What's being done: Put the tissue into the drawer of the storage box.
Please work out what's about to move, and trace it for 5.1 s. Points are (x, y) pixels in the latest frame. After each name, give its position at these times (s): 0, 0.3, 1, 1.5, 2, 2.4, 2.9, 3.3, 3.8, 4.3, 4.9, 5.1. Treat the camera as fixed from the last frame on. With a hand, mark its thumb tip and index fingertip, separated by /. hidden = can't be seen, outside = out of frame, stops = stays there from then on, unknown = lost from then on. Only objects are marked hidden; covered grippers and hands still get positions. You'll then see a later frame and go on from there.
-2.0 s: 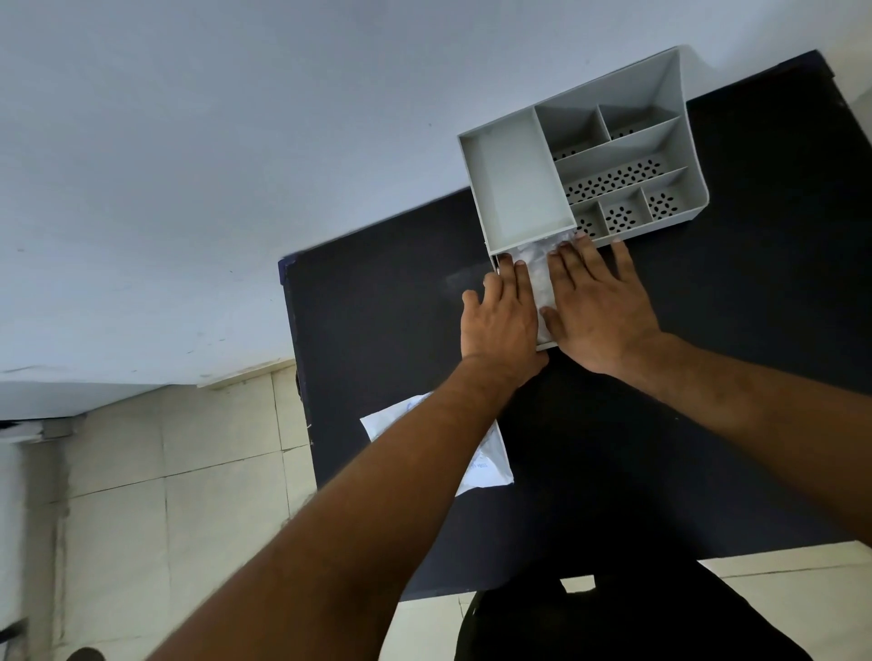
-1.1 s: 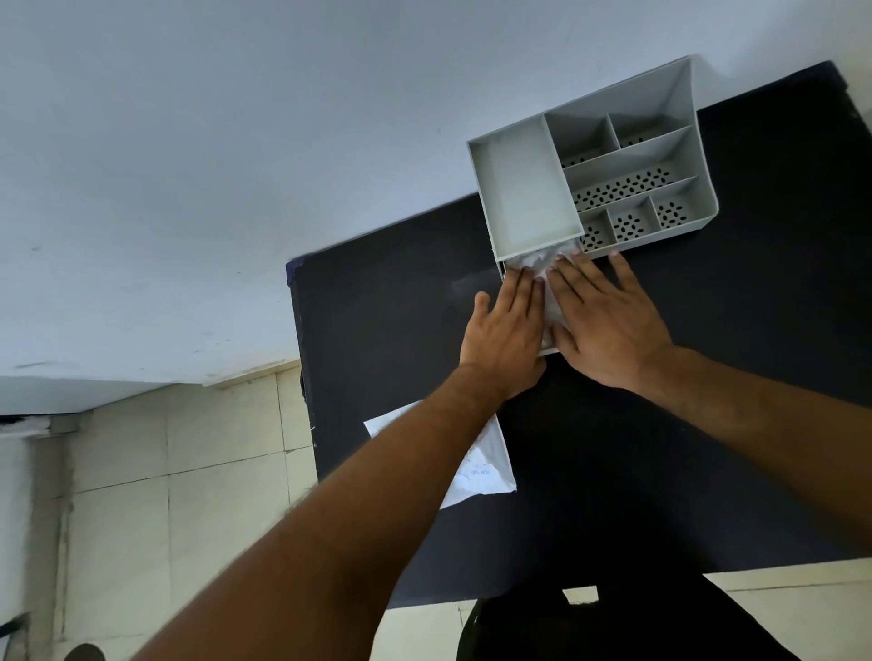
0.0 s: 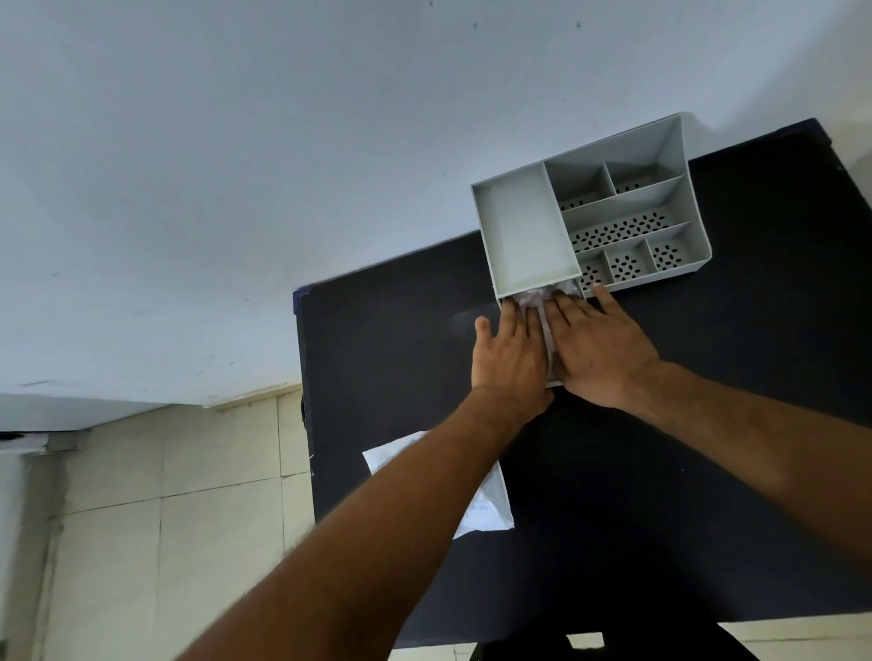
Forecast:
small grey plastic drawer: (549, 339) (548, 337) (550, 337) (548, 334) (548, 328) (550, 327) (546, 323) (544, 322) (545, 318) (545, 315) stops
left hand: (552, 385)/(529, 302) (549, 381)/(531, 313) (551, 373)/(525, 323) (542, 374)/(519, 343) (536, 363)/(524, 343) (535, 361)/(529, 332) (531, 354)/(528, 317) (522, 357)/(517, 354) (529, 345)/(526, 327) (531, 340)/(531, 317) (528, 339)/(534, 314) (528, 342)/(530, 324)
right hand: (545, 357)/(544, 291) (544, 362)/(538, 296) (552, 367)/(546, 314) (557, 351)/(556, 320) (547, 376)/(553, 320) (563, 371)/(556, 300) (559, 355)/(552, 301) (563, 348)/(562, 322) (572, 342)/(559, 322) (565, 334)/(553, 308) (585, 334)/(555, 308) (575, 330)/(552, 296)

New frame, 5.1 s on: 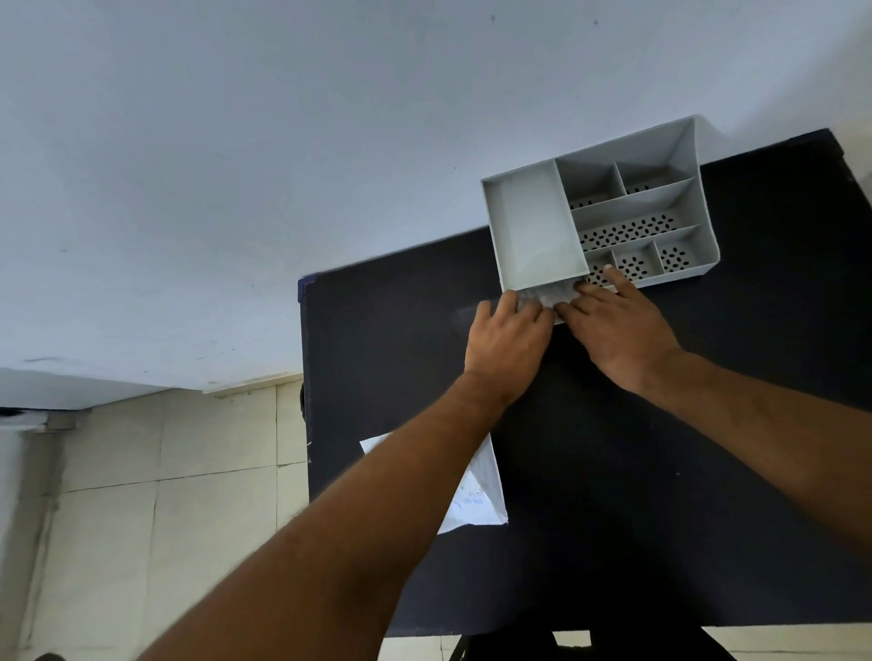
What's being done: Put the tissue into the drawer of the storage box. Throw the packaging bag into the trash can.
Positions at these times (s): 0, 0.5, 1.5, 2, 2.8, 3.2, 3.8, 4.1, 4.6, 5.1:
white packaging bag: (443, 478) (443, 478) (443, 478) (444, 542) (342, 652) outside outside outside (128, 570) (244, 415)
left hand: (531, 339)/(533, 321) (518, 306)/(524, 262) (419, 425)/(395, 383) (427, 547)/(426, 515) (329, 646)/(344, 632) outside outside outside (98, 594)/(108, 583) (200, 447)/(206, 425)
right hand: (578, 329)/(557, 294) (577, 306)/(554, 264) (434, 459)/(421, 396) (442, 529)/(424, 487) (344, 631)/(332, 591) outside outside outside (165, 555)/(137, 567) (249, 422)/(249, 414)

